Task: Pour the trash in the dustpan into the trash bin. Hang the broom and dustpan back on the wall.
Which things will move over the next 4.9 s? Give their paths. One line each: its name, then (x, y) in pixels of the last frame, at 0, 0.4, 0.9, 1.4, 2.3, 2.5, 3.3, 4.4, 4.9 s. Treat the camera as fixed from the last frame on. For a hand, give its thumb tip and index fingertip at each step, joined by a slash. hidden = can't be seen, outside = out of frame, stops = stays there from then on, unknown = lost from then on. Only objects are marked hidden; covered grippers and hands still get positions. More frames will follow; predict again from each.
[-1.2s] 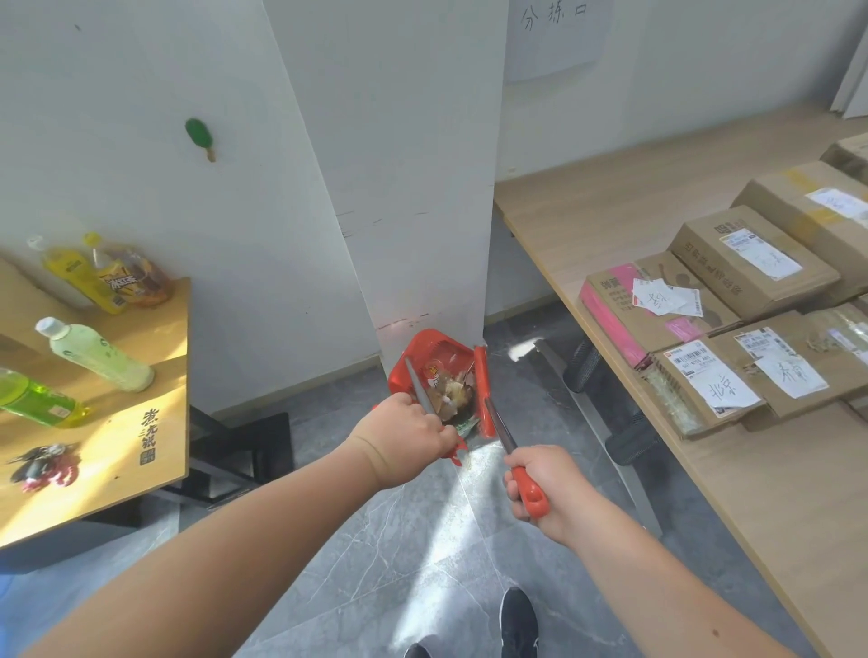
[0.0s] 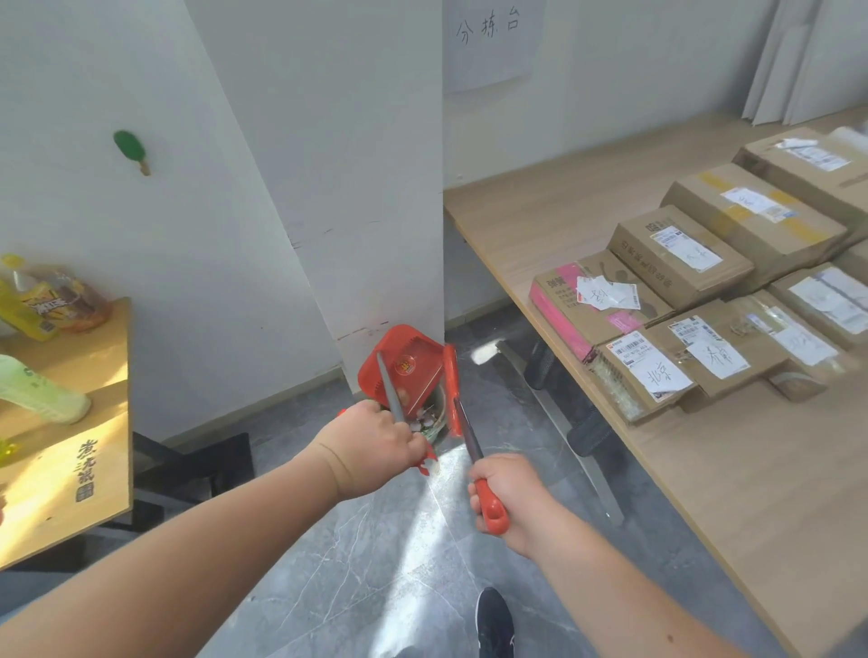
red long-handled dustpan: (406, 366) (391, 364) (388, 368) (376, 382) (270, 413) (210, 399) (43, 316) (149, 322) (163, 330)
red broom with metal handle: (467, 431) (456, 428) (448, 422) (422, 353) (226, 271) (146, 248) (28, 196) (121, 217) (127, 258)
left hand: (366, 460)/(383, 453) (355, 443)/(377, 434) (337, 427)/(354, 414) (341, 324)/(324, 316) (152, 191)/(148, 192) (85, 165)/(74, 175) (8, 90)/outside (104, 165)/(101, 161) (120, 214)/(120, 212)
right hand: (473, 487)/(478, 473) (461, 481)/(466, 469) (457, 470)/(462, 460) (391, 291)/(402, 336) (90, 117)/(142, 158) outside/(34, 120) outside (5, 72)/(26, 100) (54, 151)/(69, 172)

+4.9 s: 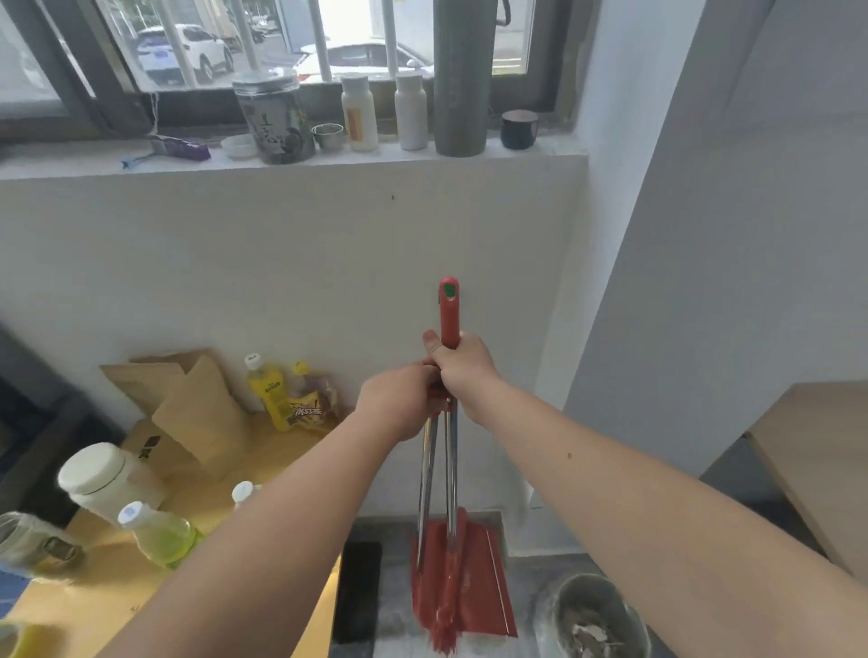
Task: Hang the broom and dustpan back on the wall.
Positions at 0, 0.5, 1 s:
red long-handled dustpan: (461, 577) (448, 513) (449, 492)
red broom with metal handle: (452, 468) (446, 442) (447, 431)
right hand: (424, 330)/(427, 351) (432, 347)/(434, 362) (433, 349)/(438, 362)

